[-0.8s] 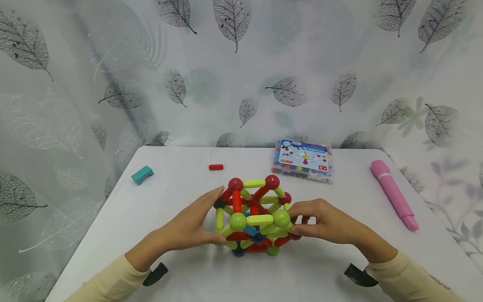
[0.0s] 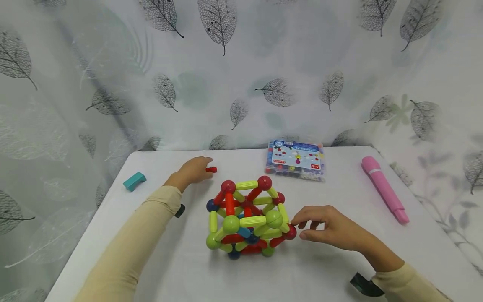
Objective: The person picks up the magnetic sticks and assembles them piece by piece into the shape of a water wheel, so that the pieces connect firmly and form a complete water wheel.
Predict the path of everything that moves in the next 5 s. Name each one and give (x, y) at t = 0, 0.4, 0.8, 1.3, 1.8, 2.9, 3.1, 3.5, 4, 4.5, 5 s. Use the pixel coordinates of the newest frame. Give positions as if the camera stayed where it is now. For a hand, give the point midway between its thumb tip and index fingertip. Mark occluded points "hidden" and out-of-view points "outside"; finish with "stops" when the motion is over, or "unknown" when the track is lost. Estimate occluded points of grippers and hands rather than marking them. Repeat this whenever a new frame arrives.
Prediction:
short red magnetic stick: (211, 169) (212, 171) (214, 171) (226, 164) (241, 175) (269, 199) (269, 200) (270, 203) stops
left hand: (213, 168) (212, 173) (215, 172) (230, 166) (244, 176) (268, 198) (269, 198) (272, 202) stops
right hand: (297, 230) (299, 231) (300, 231) (299, 231) (300, 231) (302, 233) (302, 233) (301, 232) (300, 231) (288, 231) (286, 228)

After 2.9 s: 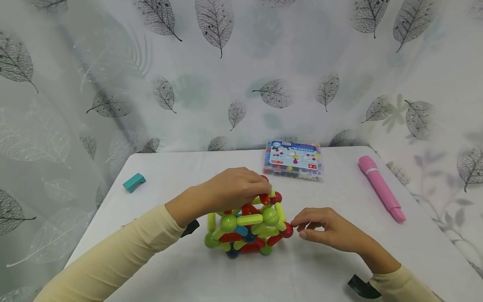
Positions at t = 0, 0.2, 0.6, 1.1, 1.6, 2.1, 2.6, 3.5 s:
left hand: (264, 197) (265, 197) (268, 200) (265, 203) (265, 204) (265, 203) (234, 195) (216, 222)
right hand: (298, 231) (298, 231) (297, 230) (296, 229) (284, 229) (282, 226) (283, 225) (282, 212)

